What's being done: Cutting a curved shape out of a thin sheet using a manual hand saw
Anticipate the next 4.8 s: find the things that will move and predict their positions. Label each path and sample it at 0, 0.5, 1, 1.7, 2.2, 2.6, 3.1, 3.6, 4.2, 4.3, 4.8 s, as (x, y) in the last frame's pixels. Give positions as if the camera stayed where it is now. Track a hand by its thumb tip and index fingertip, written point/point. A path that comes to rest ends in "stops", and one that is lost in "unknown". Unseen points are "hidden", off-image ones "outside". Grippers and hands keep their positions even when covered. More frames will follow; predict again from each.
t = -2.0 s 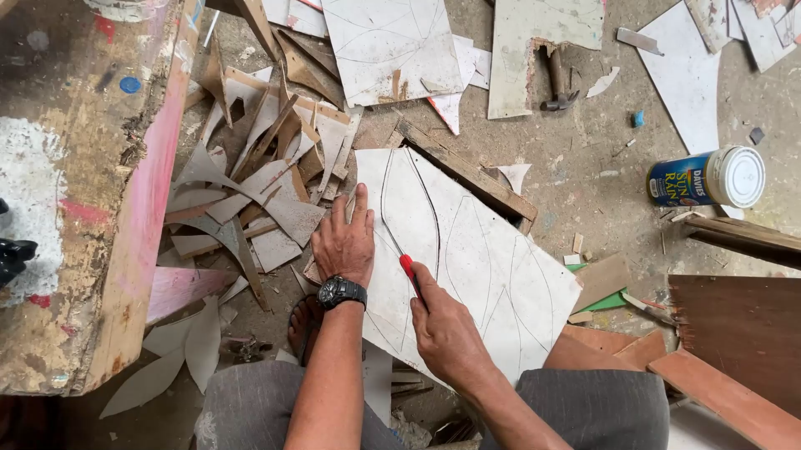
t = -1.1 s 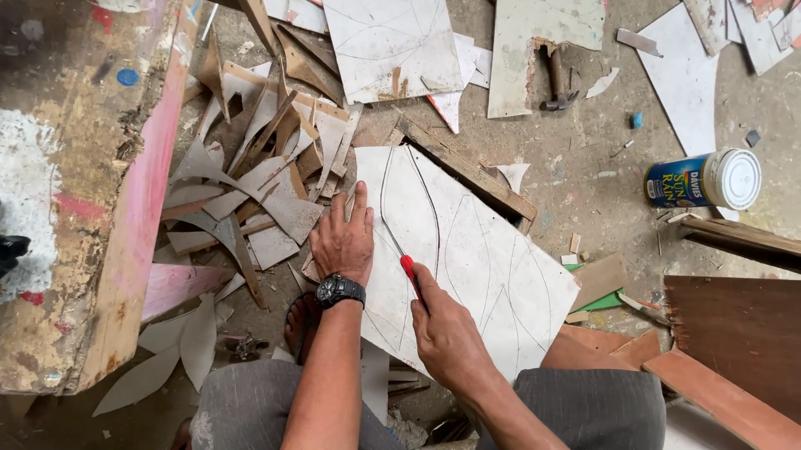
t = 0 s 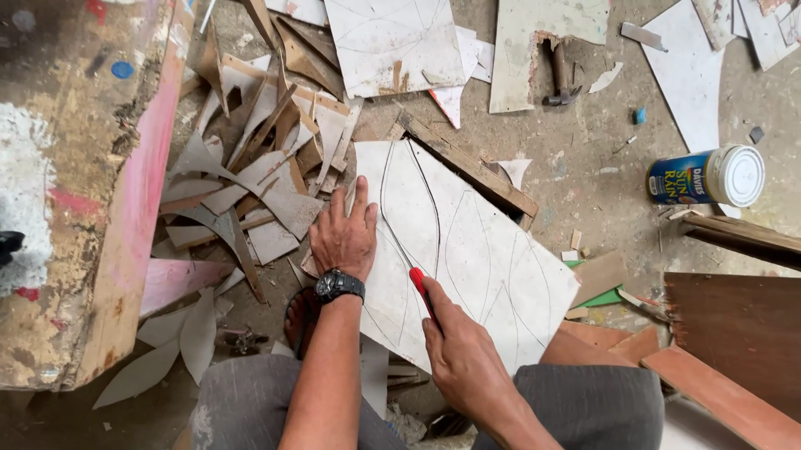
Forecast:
red-handled hand saw: (418, 278) (420, 276) (418, 268) (433, 292) (416, 273) (433, 295) (412, 271) (437, 295) (409, 267) (409, 265) (403, 260)
right hand: (427, 323)/(425, 275) (430, 313)/(420, 267) (430, 305)/(431, 264) (442, 336)/(442, 293) (428, 310)/(417, 272) (441, 339)/(441, 294) (424, 311)/(415, 267) (450, 344)/(447, 294) (418, 308)/(415, 265) (417, 306)/(414, 262) (412, 296)/(412, 255)

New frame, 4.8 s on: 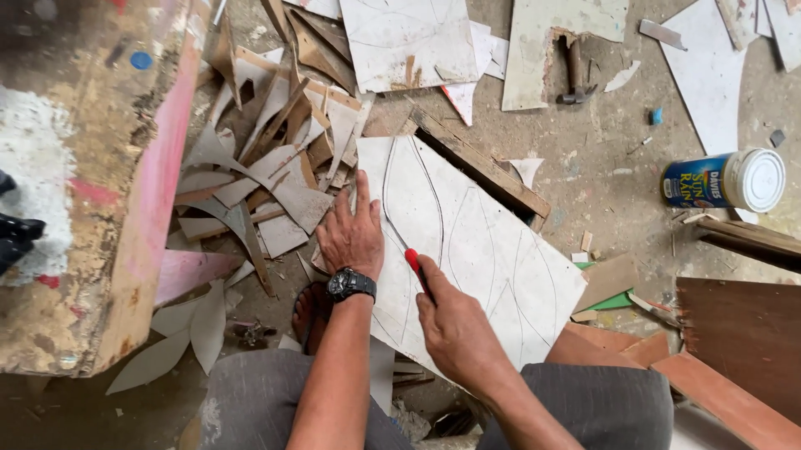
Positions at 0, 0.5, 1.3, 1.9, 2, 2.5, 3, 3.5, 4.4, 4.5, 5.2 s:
red-handled hand saw: (413, 259) (411, 258) (459, 308) (425, 284) (427, 284) (419, 270) (417, 264) (426, 265) (442, 298) (440, 294) (419, 269)
left hand: (376, 203)/(361, 173) (376, 204)/(363, 177) (380, 202)/(369, 175) (381, 205)/(369, 175) (382, 206)/(367, 173) (382, 207)/(367, 175) (383, 223)/(375, 197) stops
right hand: (421, 296)/(422, 254) (421, 289)/(419, 253) (475, 361)/(476, 306) (437, 327)/(433, 276) (439, 327)/(438, 279) (428, 308)/(424, 264) (425, 300)/(424, 260) (436, 302)/(430, 255) (453, 346)/(454, 295) (453, 341)/(451, 292) (427, 313)/(417, 263)

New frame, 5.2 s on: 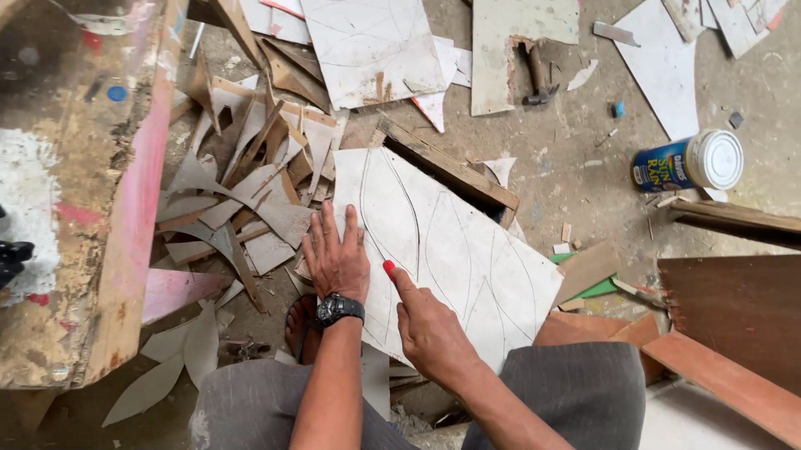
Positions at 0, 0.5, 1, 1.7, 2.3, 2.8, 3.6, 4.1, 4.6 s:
red-handled hand saw: (390, 269) (415, 294) (401, 279) (424, 305) (396, 275) (401, 274) (422, 299) (401, 277) (431, 310)
right hand: (401, 310)/(389, 263) (430, 337)/(425, 294) (416, 317)/(402, 277) (437, 355)/(433, 301) (409, 314)/(395, 269) (414, 307)/(412, 270) (442, 339)/(427, 299) (416, 313)/(406, 270) (447, 359)/(443, 303)

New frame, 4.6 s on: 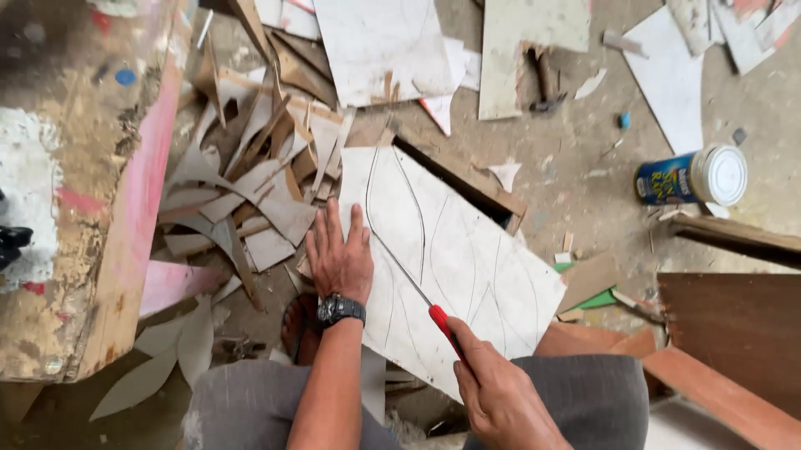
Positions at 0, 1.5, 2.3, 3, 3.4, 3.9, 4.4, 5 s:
red-handled hand saw: (438, 315) (391, 266) (426, 293) (417, 271) (404, 267) stops
left hand: (366, 232)/(357, 206) (353, 220)/(333, 197) (362, 218)/(340, 191) (359, 217)/(339, 191) (359, 223)/(342, 197) (366, 224)/(356, 199) stops
right hand: (454, 366)/(451, 309) (406, 300)/(396, 262) (443, 337)/(426, 285) (433, 321)/(416, 268) (419, 316)/(404, 265) (418, 306)/(407, 263) (418, 303)/(403, 265) (415, 298)/(413, 261)

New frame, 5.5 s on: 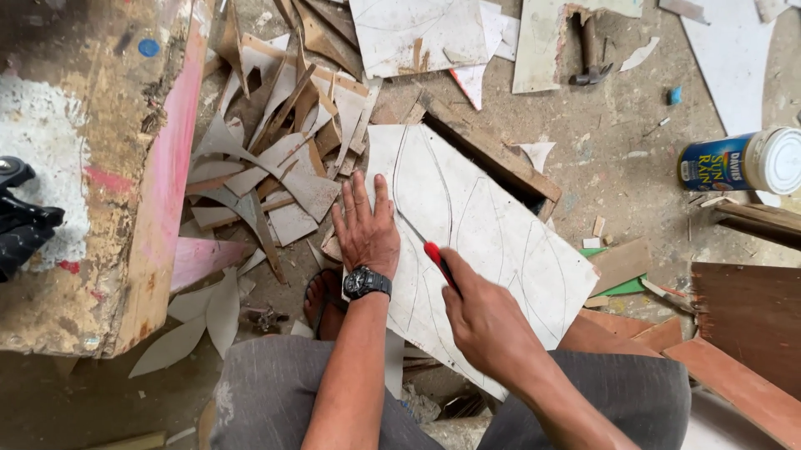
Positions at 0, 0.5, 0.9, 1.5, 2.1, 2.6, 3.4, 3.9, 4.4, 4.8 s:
red-handled hand saw: (433, 252) (456, 278) (438, 268) (438, 264) (424, 253) (479, 309) (438, 269) (420, 250) (423, 248) (452, 283)
right hand: (447, 288)/(434, 252) (475, 320)/(458, 276) (451, 311)/(444, 266) (453, 302)/(438, 263) (437, 287)/(427, 247) (502, 362)/(494, 312) (460, 317)/(451, 271) (436, 285)/(428, 247) (436, 279)/(430, 244) (469, 326)/(458, 297)

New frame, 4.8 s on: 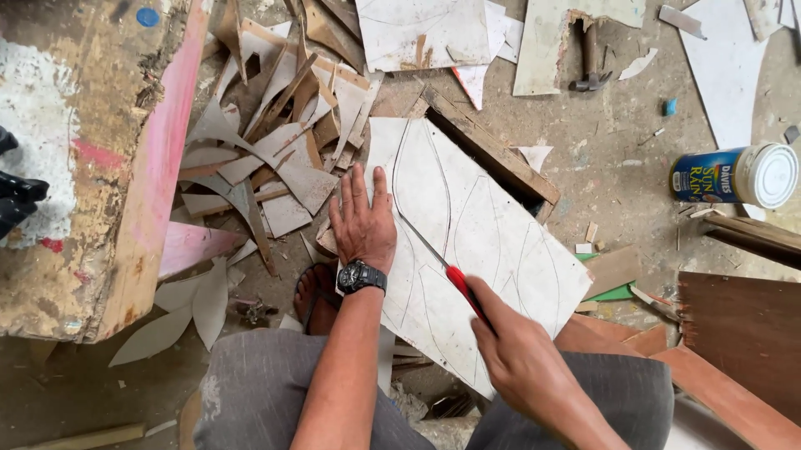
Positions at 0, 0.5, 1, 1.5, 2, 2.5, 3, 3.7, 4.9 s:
red-handled hand saw: (456, 276) (426, 246) (473, 295) (422, 245) (425, 251) (421, 238) (475, 297) (433, 255) (424, 246)
right hand: (473, 319)/(461, 291) (439, 282)/(431, 245) (497, 346)/(488, 293) (434, 281)/(425, 243) (439, 288)/(433, 252) (433, 270)/(428, 235) (499, 348)/(491, 294) (449, 293)/(439, 256) (436, 283)/(431, 244)

